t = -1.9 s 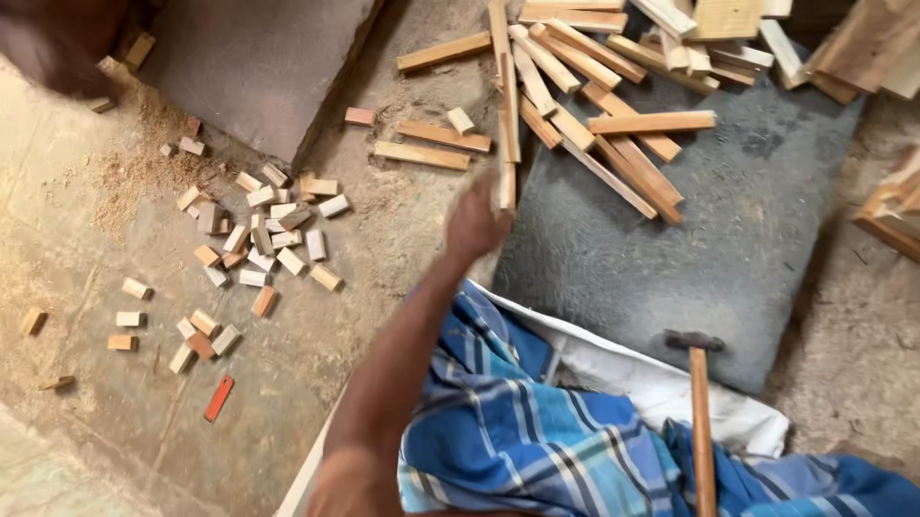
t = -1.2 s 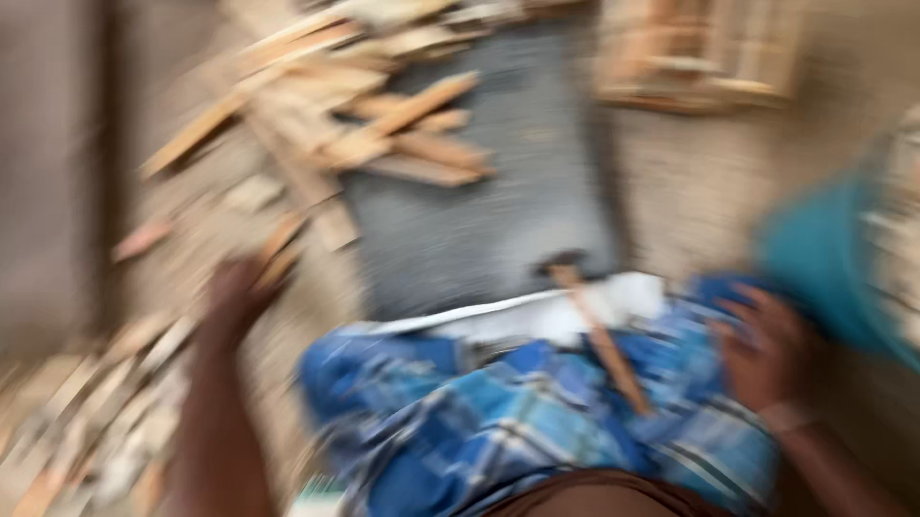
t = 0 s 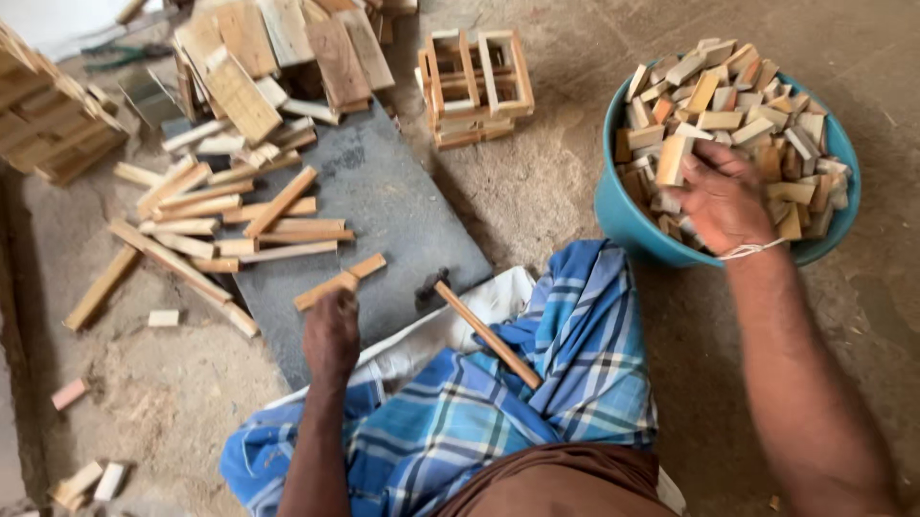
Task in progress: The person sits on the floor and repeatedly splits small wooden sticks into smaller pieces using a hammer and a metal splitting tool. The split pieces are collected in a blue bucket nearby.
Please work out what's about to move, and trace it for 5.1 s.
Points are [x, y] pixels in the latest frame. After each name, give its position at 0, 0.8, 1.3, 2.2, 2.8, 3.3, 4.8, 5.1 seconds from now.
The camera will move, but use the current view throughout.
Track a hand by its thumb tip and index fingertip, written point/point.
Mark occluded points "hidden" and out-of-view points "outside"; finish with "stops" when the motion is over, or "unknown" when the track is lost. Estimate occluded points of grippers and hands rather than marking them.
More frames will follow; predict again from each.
wooden-handled hammer: [479, 327] [479, 327] [479, 327] [475, 322] [445, 293] [417, 323] [473, 333] [473, 333]
pale wooden stick: [325, 292] [324, 369] [273, 315] [314, 348] [311, 345] [305, 347] [331, 332] [334, 329]
orange wooden stick: [359, 269] [341, 280] stops
small yellowish wooden block: [673, 159] [431, 306] [386, 312] hidden hidden hidden hidden hidden
left hand: [352, 306]/[345, 295] [270, 344]/[308, 319] [295, 307]/[294, 300] [371, 332]/[363, 313] [372, 326]/[363, 317] [372, 327]/[362, 312] [301, 340]/[278, 339] [301, 338]/[275, 341]
right hand: [687, 166]/[681, 143] [440, 309]/[437, 298] [395, 325]/[380, 302] [478, 344]/[476, 318] [462, 336]/[470, 323] [467, 342]/[479, 333] [644, 181]/[648, 162] [702, 150]/[702, 135]

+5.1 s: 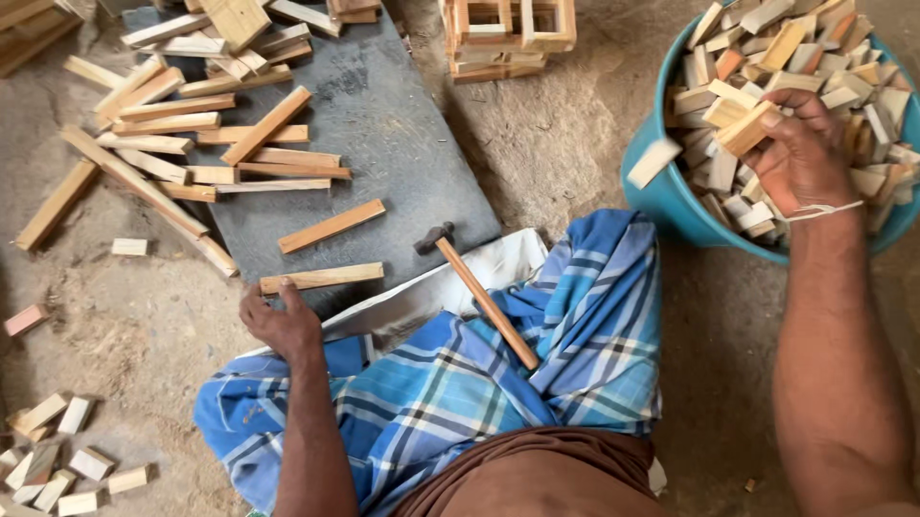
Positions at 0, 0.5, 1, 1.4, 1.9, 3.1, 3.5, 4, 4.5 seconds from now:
wooden-handled hammer: [480, 294] [480, 294] [480, 294] [480, 294] [480, 294] [480, 294] [470, 285] [422, 274] [438, 266]
pale wooden stick: [322, 277] [329, 280] [330, 277] [308, 286] [287, 290] [305, 290] stops
small beige wooden block: hidden hidden [461, 210] [448, 212] [400, 249] hidden hidden hidden hidden
small cream wooden block: hidden [457, 187] [441, 176] stops
small two-tone wooden block: [654, 162] [595, 177] [540, 192] stops
left hand: [286, 283]/[256, 283] [363, 282]/[353, 261] [384, 285]/[368, 260] [356, 271]/[324, 255] [339, 260]/[310, 233] [366, 279]/[357, 260] [367, 275]/[357, 257] [368, 272]/[358, 261] [364, 266]/[355, 251]
right hand: [766, 119]/[769, 101] [476, 200]/[475, 181] [471, 207]/[478, 187] [455, 202]/[448, 195] [406, 241]/[391, 234] [433, 291]/[425, 253] [485, 321]/[485, 327] [471, 304]/[483, 290] [484, 310]/[501, 303]

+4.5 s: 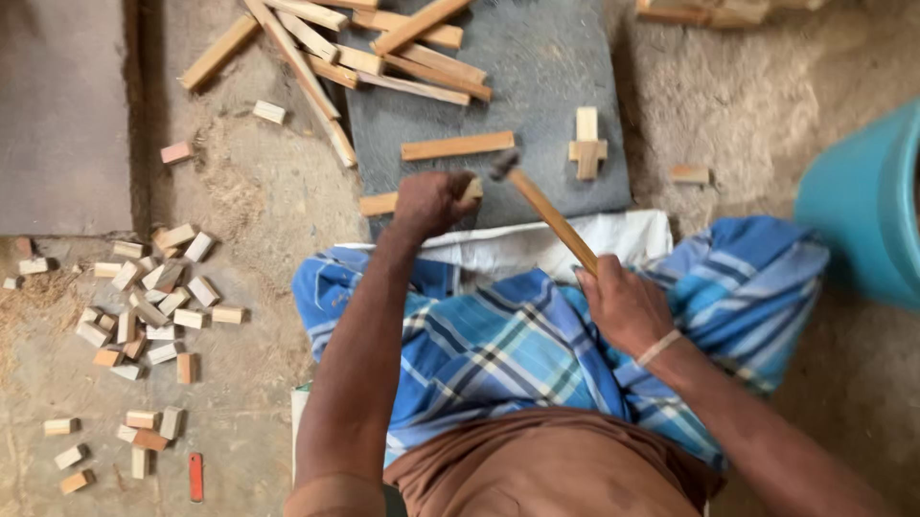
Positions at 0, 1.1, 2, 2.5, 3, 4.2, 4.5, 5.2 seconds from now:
wooden-handled hammer: [553, 221] [526, 207] [573, 233] [606, 178] [624, 202] [573, 247] [571, 228] [645, 186]
pale wooden stick: [410, 200] [416, 187] hidden hidden [379, 197] [457, 195] hidden hidden
orange wooden stick: [457, 145] [424, 224] [406, 181] [405, 180] [407, 179] [417, 183] stops
left hand: [471, 197]/[467, 178] [487, 214]/[494, 194] [469, 191]/[462, 170] [471, 190]/[465, 169] [473, 186]/[465, 168] [462, 209]/[463, 161] [475, 199]/[471, 173] [475, 199]/[472, 180]
right hand: [580, 281]/[599, 280] [543, 227]/[561, 193] [565, 267]/[562, 263] [605, 260]/[609, 233] [581, 254]/[590, 245] [564, 287]/[572, 302] [568, 282]/[567, 298] [619, 268]/[632, 250]

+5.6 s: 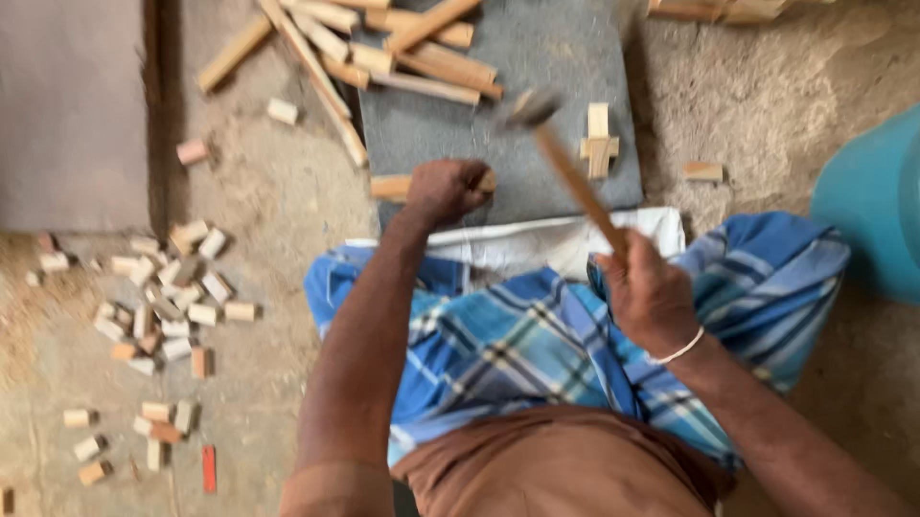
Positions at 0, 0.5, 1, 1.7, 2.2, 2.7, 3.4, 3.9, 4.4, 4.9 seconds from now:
wooden-handled hammer: [578, 184] [569, 224] [594, 283] stops
pale wooden stick: hidden hidden [532, 241] outside outside stops
orange wooden stick: [428, 184] [424, 184] [551, 189] [674, 4] outside outside hidden hidden hidden hidden
brown wooden stick: [450, 78] [450, 78] [450, 78] [450, 78] [450, 78] [450, 78] [450, 78] [469, 150] [439, 214] [423, 211]
two-tone wooden stick: [425, 86] [425, 86] [425, 86] [425, 86] [425, 86] [425, 86] [472, 123] [485, 116] stops
small tan wooden block: [598, 158] [598, 158] [598, 158] [598, 158] [598, 158] [598, 158] [598, 158] [601, 158] [547, 217] [496, 197]
left hand: [487, 194]/[486, 176] [493, 195]/[485, 176] [543, 206]/[535, 192] [516, 176]/[494, 157] [521, 179]/[497, 160] [525, 175]/[502, 158] [511, 161]/[493, 121] [468, 128]/[466, 131] [389, 187]/[440, 179] [356, 184]/[415, 174]
right hand: [601, 258]/[617, 239] [581, 284]/[588, 293] [589, 278]/[573, 251] outside outside [525, 49]/[536, 15] [632, 129]/[637, 119] [603, 153]/[605, 138] [568, 209]/[549, 201] [509, 197]/[507, 183]

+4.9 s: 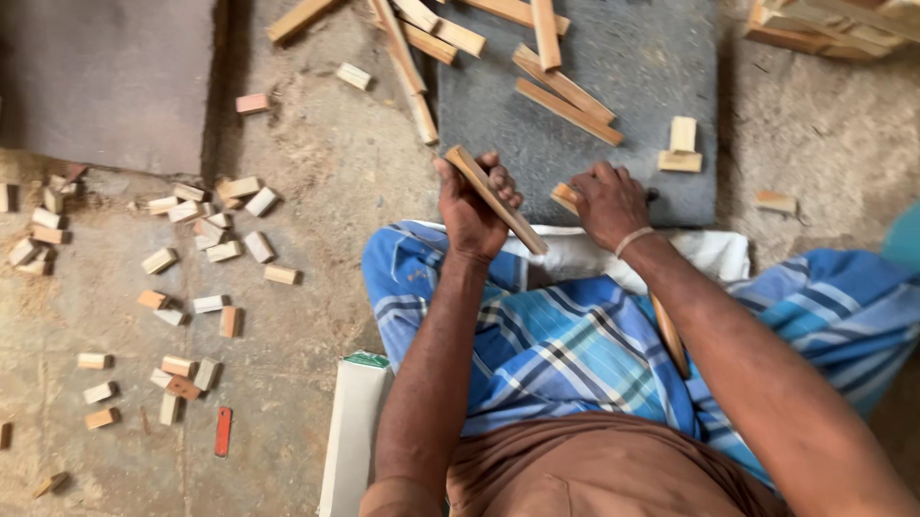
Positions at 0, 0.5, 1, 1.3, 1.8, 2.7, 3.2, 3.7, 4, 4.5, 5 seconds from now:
wooden-handled hammer: [663, 319] [663, 319] [642, 290] [637, 270] [619, 230] [651, 266] [651, 266] [643, 260] [638, 256] [630, 251] [622, 232]
brown wooden stick: [496, 200] [482, 186] [485, 195] [487, 195] [484, 192] [504, 173] [503, 187] [490, 179] [492, 190] stops
small tan wooden block: [566, 197] hidden hidden hidden hidden [460, 131] hidden hidden hidden hidden hidden
small cream wooden block: [683, 135] [683, 135] [683, 135] [683, 135] [683, 135] [683, 135] [672, 118] [558, 187] hidden hidden hidden
left hand: [431, 162]/[493, 161] [553, 198]/[550, 160] [552, 211]/[548, 186] [552, 209]/[550, 186] [553, 208]/[547, 191] [478, 146]/[451, 125] [534, 207]/[536, 181] [563, 197]/[559, 166] [562, 208]/[555, 184] [563, 207]/[555, 181] [560, 207]/[549, 189]
right hand: [572, 199]/[572, 184] [560, 210]/[560, 187] [608, 250]/[631, 204] [638, 288]/[623, 292] [647, 273]/[666, 264] [672, 193]/[693, 178] [693, 121]/[673, 109] [565, 204]/[563, 180] [575, 208]/[572, 180] [629, 286]/[623, 286] [653, 276]/[675, 270]

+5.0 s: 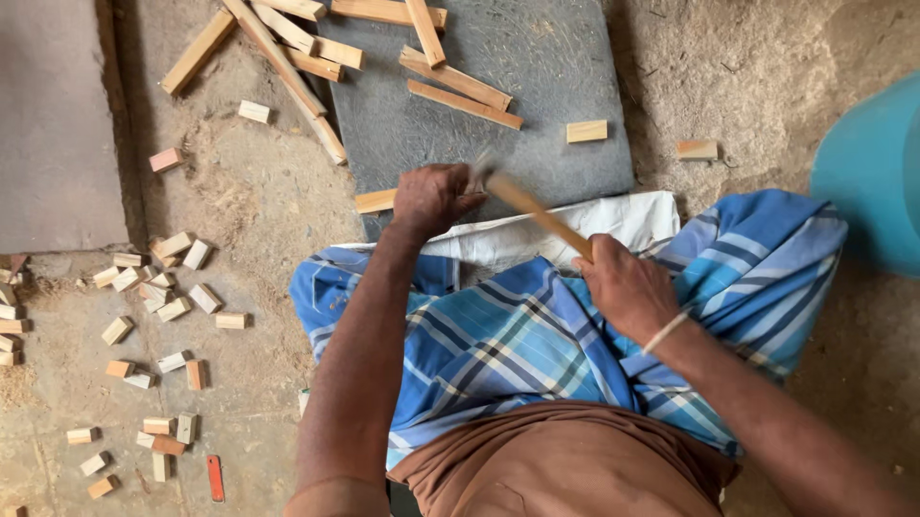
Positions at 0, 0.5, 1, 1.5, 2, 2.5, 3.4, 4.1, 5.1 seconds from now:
wooden-handled hammer: [542, 215] [552, 216] [598, 257] [598, 257] [577, 222] [572, 230] [643, 171] [585, 230] [578, 224]
brown wooden stick: [410, 197] [415, 193] [438, 202] [430, 188] [417, 197] hidden hidden [432, 178] hidden
two-tone wooden stick: [464, 103] [464, 103] [465, 103] [496, 138] [445, 151] [418, 181] [416, 187] [468, 157] [410, 172]
small cream wooden block: hidden hidden [495, 183] [484, 167] hidden hidden hidden hidden hidden
left hand: [483, 200]/[470, 184] [485, 199]/[472, 181] [510, 248]/[488, 196] [480, 205]/[468, 174] [469, 165]/[447, 124] [484, 184]/[475, 163] [485, 181]/[478, 159] [449, 175]/[412, 164] [476, 186]/[469, 156]
right hand: [576, 256]/[597, 245] [587, 262]/[606, 263] [529, 136]/[533, 112] [553, 181]/[543, 178] [577, 273]/[590, 226] [581, 271]/[567, 266] [611, 246]/[625, 226] [590, 281]/[601, 299] [584, 266]/[585, 278]

